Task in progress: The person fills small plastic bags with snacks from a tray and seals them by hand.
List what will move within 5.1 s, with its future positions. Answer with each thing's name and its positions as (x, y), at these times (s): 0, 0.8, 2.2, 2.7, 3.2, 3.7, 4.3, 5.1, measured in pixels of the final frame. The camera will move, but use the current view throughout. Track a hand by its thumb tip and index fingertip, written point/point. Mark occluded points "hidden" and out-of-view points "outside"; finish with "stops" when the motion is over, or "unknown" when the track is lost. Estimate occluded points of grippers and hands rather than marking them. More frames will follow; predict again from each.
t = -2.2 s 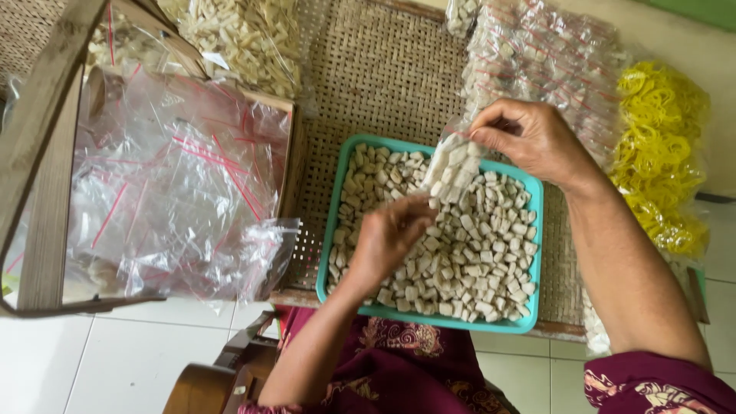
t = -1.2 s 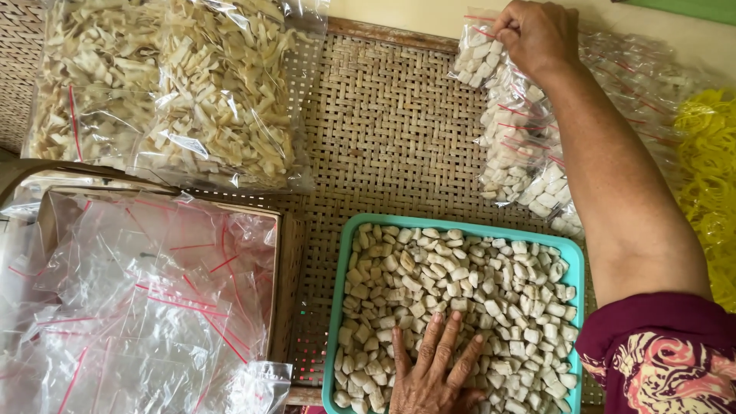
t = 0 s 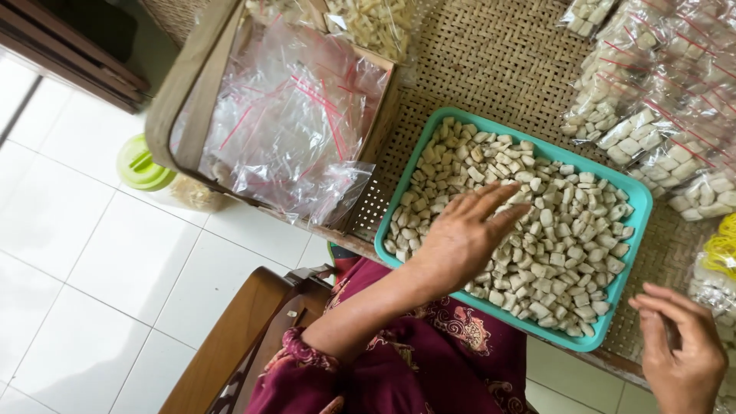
small clear zip bag with red seal: hidden hidden (564, 279) (556, 284) (557, 285) (553, 288) (543, 291) (541, 308)
left hand: (495, 231)/(530, 203) (256, 136)/(237, 72) (569, 283)/(572, 254) (564, 283)/(541, 271) (556, 275)/(550, 270) (565, 286)/(550, 280) (555, 287)/(529, 273) (533, 295)/(535, 289)
right hand: (646, 313)/(646, 300) (613, 312)/(610, 300) (576, 285)/(598, 249) (561, 290)/(593, 247) (571, 280)/(585, 254) (575, 278)/(573, 266) (569, 282)/(566, 269) (550, 297)/(551, 288)

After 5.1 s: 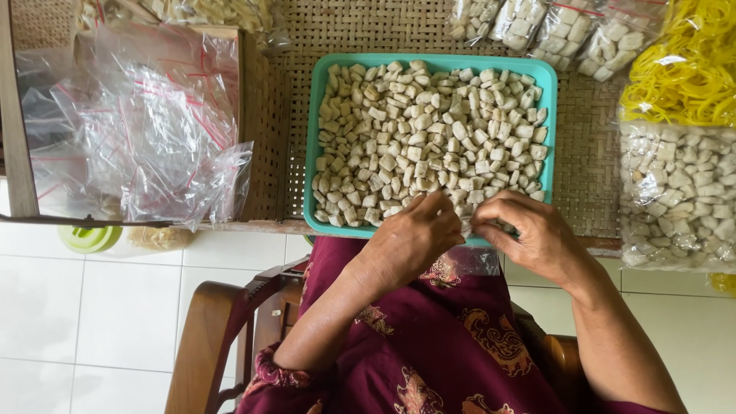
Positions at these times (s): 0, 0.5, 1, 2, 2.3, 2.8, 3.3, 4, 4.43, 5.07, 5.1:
small clear zip bag with red seal: (469, 247) (393, 137) (356, 131) (421, 136) (423, 136) (419, 148) (418, 128) stops
left hand: (457, 238)/(457, 231) (376, 144)/(378, 141) (339, 123)/(341, 125) (401, 135)/(409, 141) (403, 135)/(414, 140) (414, 134)/(417, 143) (404, 113)/(406, 123) (404, 117)/(407, 125) stops
right hand: (476, 233)/(473, 224) (423, 168)/(404, 155) (372, 205)/(363, 181) (457, 105)/(431, 89) (444, 117)/(403, 89) (450, 159)/(433, 142) (473, 184)/(464, 151) (449, 181)/(435, 166) (474, 131)/(455, 113) (431, 204)/(414, 180) (431, 203)/(416, 180)

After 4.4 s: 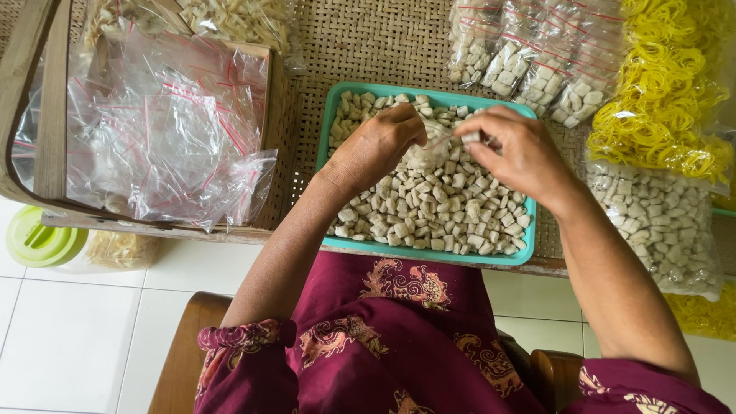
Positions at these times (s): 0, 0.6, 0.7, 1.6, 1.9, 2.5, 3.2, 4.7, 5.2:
small clear zip bag with red seal: (429, 147) (426, 146) (426, 146) (424, 151) (425, 160) (433, 148) (434, 152) (427, 152) (408, 143)
left hand: (416, 138)/(420, 143) (414, 136)/(416, 142) (414, 136)/(416, 142) (412, 140)/(417, 148) (422, 141)/(425, 143) (440, 173)/(443, 152) (439, 179)/(442, 166) (435, 172)/(438, 153) (420, 159)/(419, 138)
right hand: (474, 149)/(459, 133) (433, 212)/(418, 190) (432, 212)/(420, 190) (448, 137)/(425, 109) (449, 156)/(434, 144) (454, 149)/(451, 137) (454, 142)/(446, 136) (458, 145)/(444, 144) (469, 210)/(454, 173)

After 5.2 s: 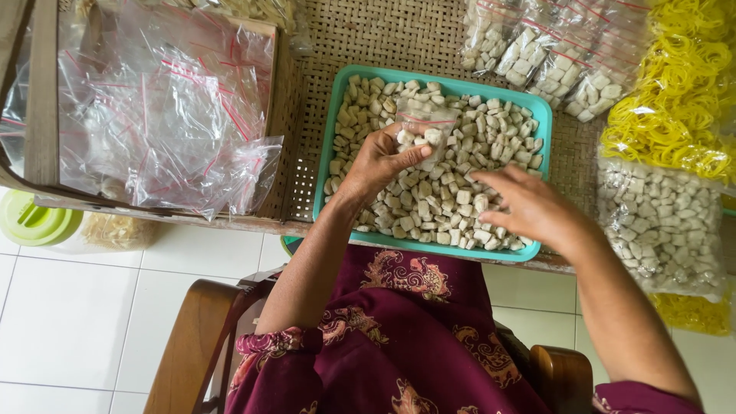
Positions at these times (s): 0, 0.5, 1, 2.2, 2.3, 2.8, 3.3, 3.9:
small clear zip bag with red seal: (422, 135) (429, 174) (437, 187) (437, 178) (432, 178) (403, 151) (403, 160) (417, 178)
left hand: (435, 152)/(434, 130) (440, 191)/(438, 169) (447, 207)/(445, 184) (446, 201)/(446, 180) (444, 200)/(444, 178) (414, 168)/(408, 145) (418, 179)/(413, 160) (434, 194)/(433, 174)
right hand: (481, 207)/(467, 168) (466, 210)/(456, 197) (458, 185)/(438, 167) (466, 181)/(448, 157) (462, 178)/(442, 163) (452, 186)/(448, 176) (421, 203)/(422, 190) (440, 170)/(448, 157)

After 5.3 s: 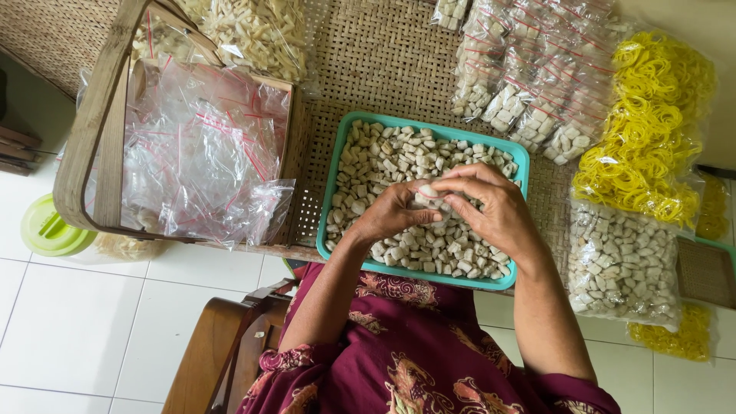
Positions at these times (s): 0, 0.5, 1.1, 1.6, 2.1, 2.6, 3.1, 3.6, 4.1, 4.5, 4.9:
small clear zip bag with red seal: (430, 201) (443, 210) (439, 207) (441, 205) (451, 153) outside outside outside stops
left hand: (445, 220)/(446, 202) (445, 180)/(443, 186) (440, 182)/(444, 179) (444, 185)/(441, 179) (439, 200)/(435, 181) (435, 209)/(449, 197) (430, 204)/(437, 198) (414, 212)/(434, 196) (281, 129)/(284, 118) (194, 110)/(229, 64) (225, 82)/(222, 80)
right hand: (450, 196)/(437, 187) (451, 192)/(450, 188) (448, 189)/(447, 180) (448, 186)/(447, 184) (470, 141)/(468, 135) outside outside (488, 5)/(479, 3) (557, 179)/(552, 169) (564, 209)/(560, 205) (544, 216)/(540, 209)

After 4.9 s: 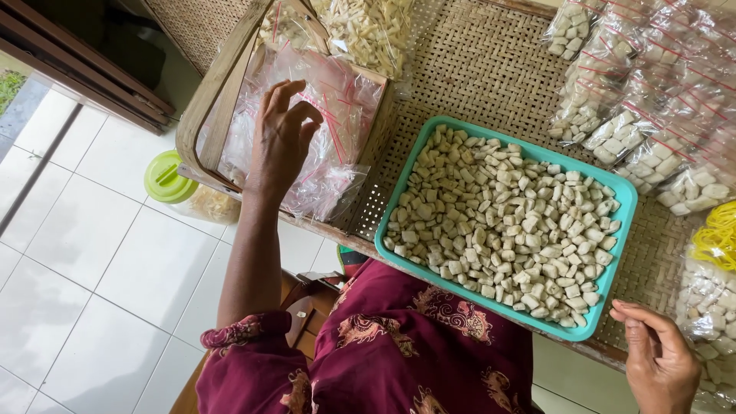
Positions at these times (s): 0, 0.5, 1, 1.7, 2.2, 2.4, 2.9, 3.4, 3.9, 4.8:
small clear zip bag with red seal: hidden (311, 108) (491, 172) (534, 267) (531, 262) (532, 266) (527, 261) (521, 269) (547, 259) (506, 180)
left hand: (316, 120)/(314, 120) (295, 98)/(301, 99) (464, 174)/(446, 130) (534, 267)/(547, 250) (530, 266)/(504, 259) (541, 269)/(542, 255) (535, 266)/(511, 257) (523, 284)/(508, 264) (533, 261)/(537, 255) (490, 170)/(494, 172)
right hand: (628, 320)/(624, 311) (627, 318)/(622, 308) (552, 283)/(560, 250) (537, 272)/(538, 258) (557, 265)/(559, 245) (552, 266)/(550, 251) (556, 268)/(550, 247) (535, 280)/(537, 276) (558, 266)/(561, 256) (517, 240)/(504, 210)

